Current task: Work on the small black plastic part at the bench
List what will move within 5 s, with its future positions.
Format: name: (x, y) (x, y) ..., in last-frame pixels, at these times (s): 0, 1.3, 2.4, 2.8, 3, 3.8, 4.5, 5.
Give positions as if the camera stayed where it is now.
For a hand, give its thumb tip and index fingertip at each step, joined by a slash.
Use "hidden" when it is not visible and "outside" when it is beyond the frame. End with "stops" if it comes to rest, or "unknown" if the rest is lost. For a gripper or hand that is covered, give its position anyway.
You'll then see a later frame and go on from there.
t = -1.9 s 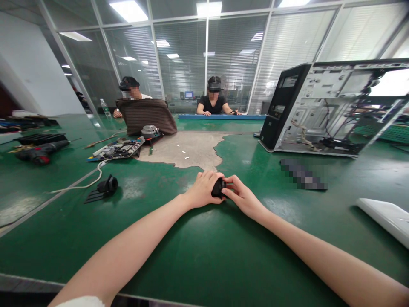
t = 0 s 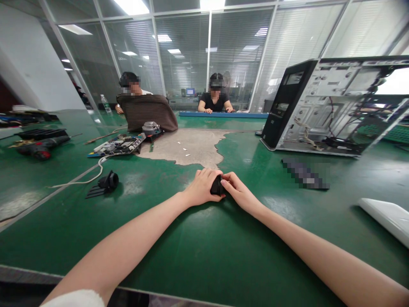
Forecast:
right hand: (223, 182)/(222, 181) (222, 185)/(221, 180) (223, 186)/(222, 179) (223, 186)/(222, 182) (223, 185)/(223, 179) (222, 188)/(222, 182) stops

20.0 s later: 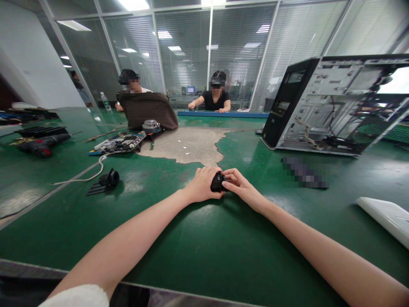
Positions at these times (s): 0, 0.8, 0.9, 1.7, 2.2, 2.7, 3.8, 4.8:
black plastic pronged part: (216, 182) (216, 182) (216, 182) (216, 183) (216, 183) (216, 183) (211, 179) (160, 198)
black plastic ring nut: (222, 182) (222, 181) (223, 181) (222, 181) (222, 181) (222, 181) (227, 187) (166, 196)
left hand: (223, 193)/(223, 174) (222, 193)/(223, 175) (222, 193)/(223, 175) (223, 193)/(223, 173) (223, 193)/(223, 174) (223, 193)/(223, 174) (220, 190)/(216, 174) (171, 209)/(172, 187)
right hand: (224, 182)/(223, 176) (223, 184)/(222, 176) (223, 187)/(223, 177) (223, 186)/(226, 178) (223, 186)/(224, 177) (224, 183)/(223, 176) (224, 195)/(222, 183) (163, 200)/(169, 192)

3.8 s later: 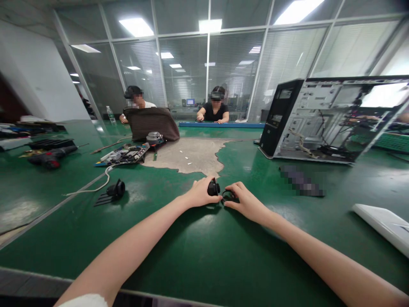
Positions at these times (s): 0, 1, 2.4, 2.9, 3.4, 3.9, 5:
black plastic pronged part: (213, 188) (165, 207) (217, 189) (217, 189) (216, 191) (215, 191) (213, 187)
black plastic ring nut: (228, 196) (171, 204) (223, 188) (223, 188) (223, 190) (222, 190) (221, 187)
left hand: (221, 199)/(217, 183) (176, 218)/(176, 196) (223, 199)/(225, 177) (220, 200)/(220, 183) (221, 203)/(222, 179) (224, 203)/(223, 181) (222, 199)/(222, 180)
right hand: (225, 203)/(223, 192) (168, 208)/(173, 201) (225, 191)/(223, 185) (225, 190)/(223, 185) (224, 196)/(225, 188) (224, 193)/(224, 188) (222, 191)/(221, 184)

